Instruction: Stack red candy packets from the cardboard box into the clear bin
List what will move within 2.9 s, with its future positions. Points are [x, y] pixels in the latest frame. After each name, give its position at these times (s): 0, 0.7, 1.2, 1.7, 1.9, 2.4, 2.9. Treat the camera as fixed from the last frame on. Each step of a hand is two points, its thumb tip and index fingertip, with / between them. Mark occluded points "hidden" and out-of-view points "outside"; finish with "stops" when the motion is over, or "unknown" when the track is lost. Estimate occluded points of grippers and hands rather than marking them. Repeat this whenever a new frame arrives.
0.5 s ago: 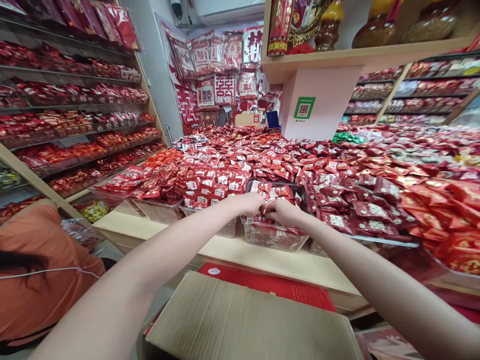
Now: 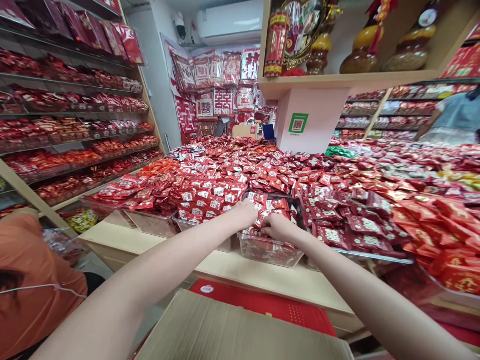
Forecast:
left hand: [250, 217]/[252, 219] [258, 227]/[260, 220] [270, 221]/[260, 207] [271, 220]/[260, 201] [270, 221]/[258, 202] [267, 217]/[259, 202] [259, 220]/[259, 202]
right hand: [264, 231]/[263, 233] [274, 223]/[278, 224] [269, 206]/[263, 199] [261, 201]/[260, 199] [264, 200]/[261, 199] [273, 215]/[271, 212] [274, 215]/[271, 210]

